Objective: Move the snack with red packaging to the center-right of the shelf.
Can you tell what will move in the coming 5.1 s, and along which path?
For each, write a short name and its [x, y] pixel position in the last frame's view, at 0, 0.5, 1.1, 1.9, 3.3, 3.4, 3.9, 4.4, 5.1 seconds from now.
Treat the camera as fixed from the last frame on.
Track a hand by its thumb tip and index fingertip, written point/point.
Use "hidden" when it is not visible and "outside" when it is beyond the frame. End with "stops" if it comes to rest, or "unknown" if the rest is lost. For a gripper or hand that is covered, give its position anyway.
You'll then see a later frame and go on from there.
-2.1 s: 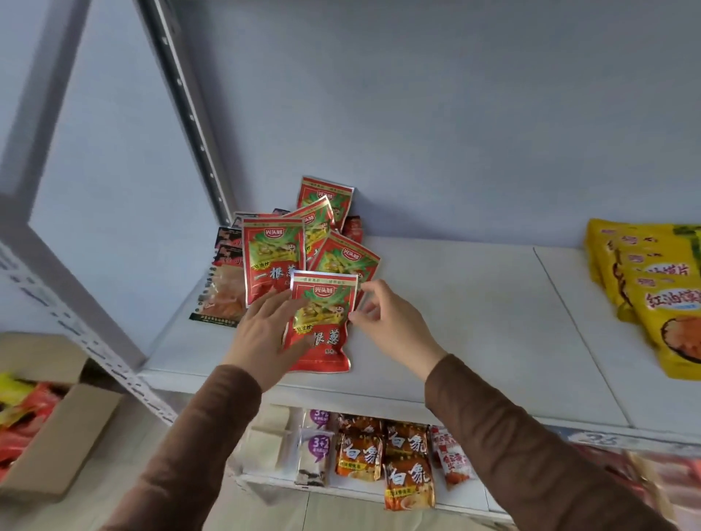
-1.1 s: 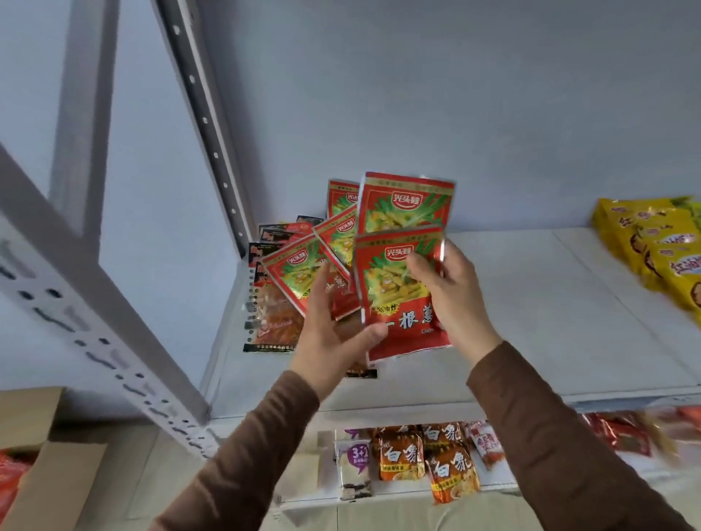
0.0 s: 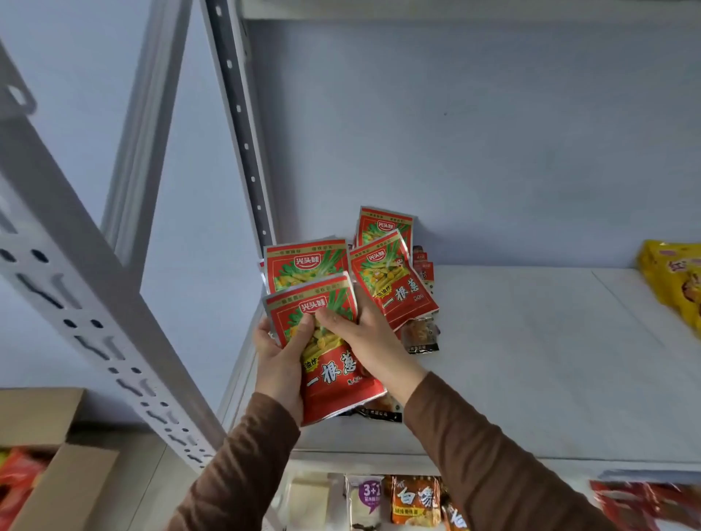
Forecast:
red and green snack packets: [321, 334] [295, 323] [297, 332] [299, 325] [637, 338] [651, 337] [655, 306] [668, 332] [677, 330]
left hand: [312, 316]/[296, 310] [291, 316]/[280, 304] [295, 323]/[284, 313] [296, 319]/[288, 308] [683, 359]/[620, 329] [695, 352]/[637, 327] [686, 311]/[640, 295] [688, 309]/[653, 288] [674, 311]/[616, 283]
right hand: [321, 303]/[322, 284] [380, 270]/[423, 240] [408, 232]/[413, 230] [370, 240]/[372, 241] [684, 321]/[677, 292] [687, 318]/[682, 293] [683, 285]/[683, 271] [684, 302]/[688, 279] outside

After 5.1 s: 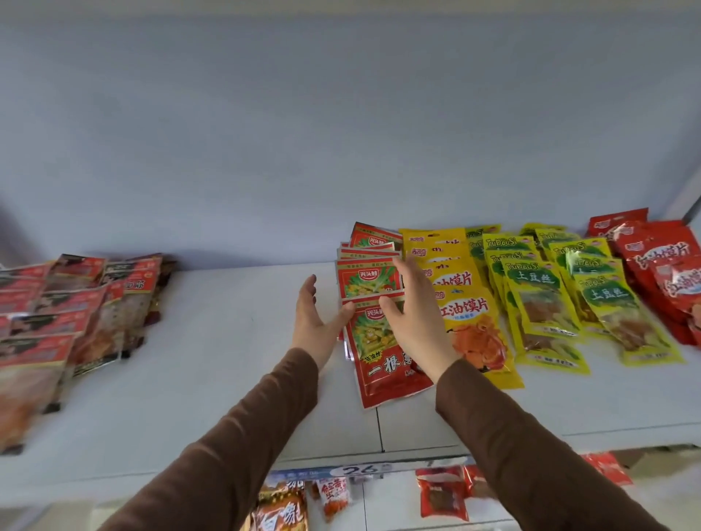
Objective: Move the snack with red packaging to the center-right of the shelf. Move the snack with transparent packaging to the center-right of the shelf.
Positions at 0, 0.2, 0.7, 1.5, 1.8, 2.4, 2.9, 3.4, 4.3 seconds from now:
transparent snack packets with red-black tops: [38, 361] [38, 361] [38, 361] [38, 361] [40, 367] [54, 355] outside outside outside
left hand: [351, 303]/[318, 277] [314, 316]/[294, 286] [112, 370]/[116, 341] outside outside outside outside outside outside
right hand: [381, 295]/[396, 255] [348, 303]/[350, 276] [161, 354]/[163, 333] [28, 368]/[72, 321] [24, 341]/[90, 308] [41, 357]/[47, 335] outside/[9, 311] [71, 321]/[146, 294] [10, 290]/outside

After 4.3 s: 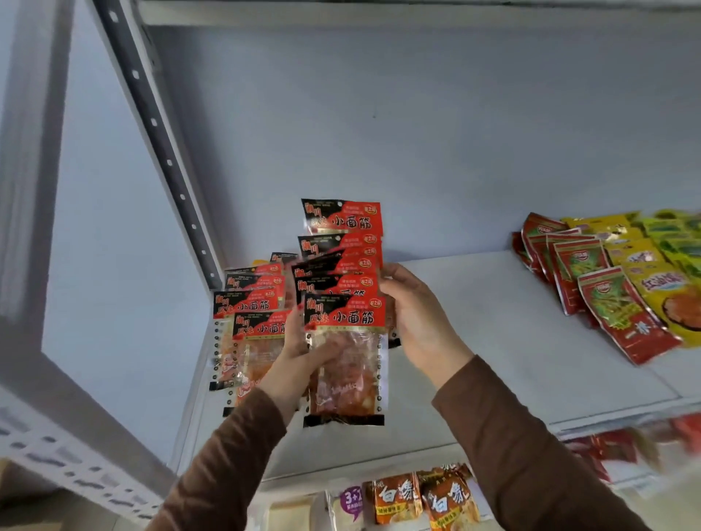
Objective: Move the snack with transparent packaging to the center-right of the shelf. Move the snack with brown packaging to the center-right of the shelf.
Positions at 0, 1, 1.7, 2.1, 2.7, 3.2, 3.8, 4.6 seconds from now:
transparent snack packets with red-black tops: [344, 323] [416, 307] [530, 297] [537, 298] stops
brown snack packets: hidden [345, 290] [345, 290] [345, 290] [345, 290] [357, 287] [383, 281] [468, 301]
left hand: [345, 344]/[303, 295] [424, 312]/[377, 289] [542, 291]/[495, 265] [539, 283]/[487, 261] [445, 302]/[437, 281] [372, 317]/[354, 286] [375, 294]/[342, 274] [456, 289]/[430, 271]
right hand: [375, 276]/[365, 274] [422, 301]/[420, 279] [535, 286]/[548, 249] [539, 282]/[552, 245] [477, 291]/[468, 272] [361, 276]/[373, 268] [374, 269]/[376, 263] [459, 304]/[496, 259]

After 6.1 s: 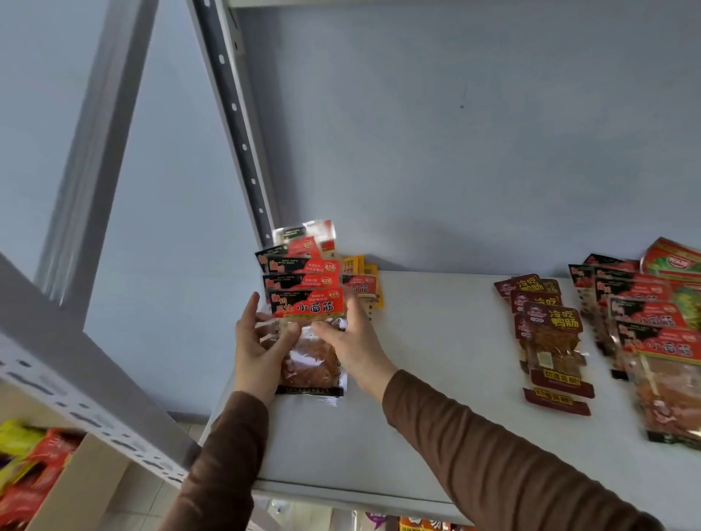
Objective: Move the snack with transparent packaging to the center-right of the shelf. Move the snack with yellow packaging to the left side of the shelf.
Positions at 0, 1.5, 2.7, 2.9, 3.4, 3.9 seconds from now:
transparent snack packets with red-black tops: [305, 317] [427, 310] [480, 319] stops
small yellow snack packets: [367, 285] [367, 285] [361, 279] [358, 280] [383, 284] [375, 286]
left hand: [293, 324]/[257, 294] [412, 314]/[407, 304] [346, 293]/[336, 270] [351, 300]/[340, 279] [354, 292]/[347, 270] [365, 289]/[348, 271]
right hand: [312, 320]/[324, 287] [459, 274]/[432, 281] [367, 282]/[384, 266] [349, 270]/[370, 274] [382, 280]/[400, 273] [374, 284]/[379, 279]

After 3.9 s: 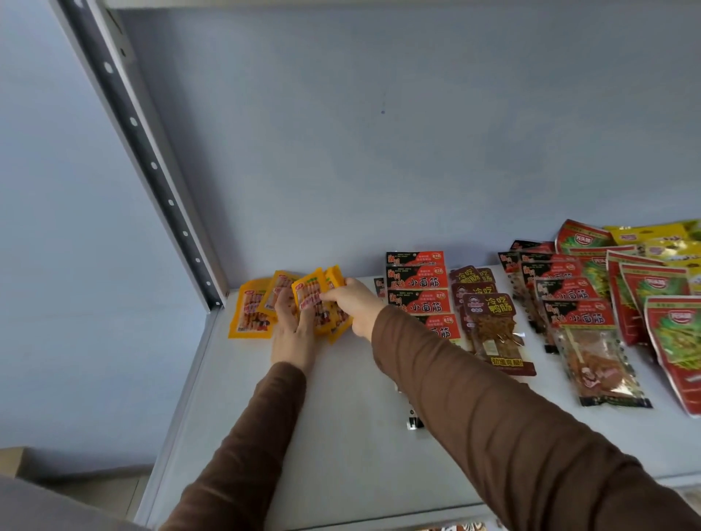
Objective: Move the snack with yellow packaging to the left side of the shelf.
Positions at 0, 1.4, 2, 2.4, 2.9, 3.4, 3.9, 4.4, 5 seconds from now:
small yellow snack packets: [320, 301] [356, 367] [354, 343] stops
small yellow snack packets: [261, 307] [261, 307] [267, 304] [259, 302] [267, 305] [267, 315] [266, 355] [267, 368] [273, 373]
left hand: [311, 304]/[291, 287] [358, 320]/[318, 287] [250, 310]/[237, 296] [253, 299]/[238, 289] [267, 297]/[244, 272] [271, 302]/[254, 297] [266, 328]/[242, 295] [244, 340]/[227, 322] [244, 328]/[233, 304]
right hand: [319, 297]/[325, 291] [361, 306]/[371, 290] [303, 290]/[306, 275] [277, 296]/[288, 283] [274, 311]/[279, 284] [269, 307]/[283, 276] [268, 321]/[290, 292] [284, 331]/[286, 305] [280, 326]/[286, 305]

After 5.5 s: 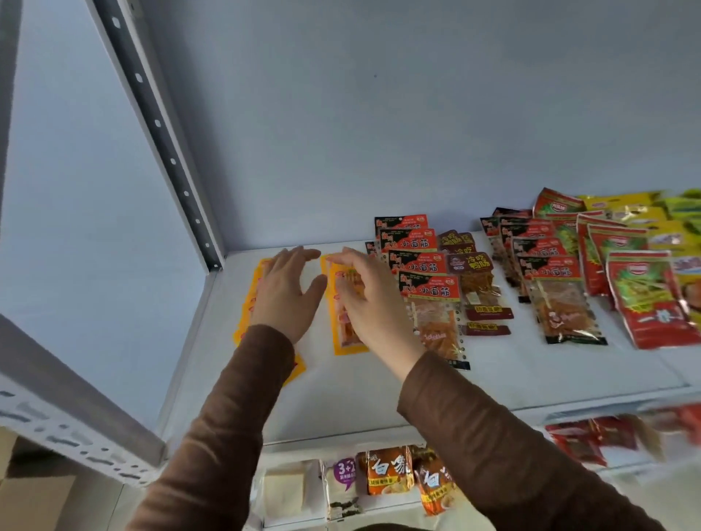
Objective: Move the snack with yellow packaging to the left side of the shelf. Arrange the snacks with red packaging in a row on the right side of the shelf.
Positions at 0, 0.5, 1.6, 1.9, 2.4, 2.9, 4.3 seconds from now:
left hand: [321, 278]/[318, 255] [600, 308]/[590, 278] outside outside outside outside outside
right hand: [340, 277]/[332, 258] [663, 330]/[654, 312] outside outside outside outside outside

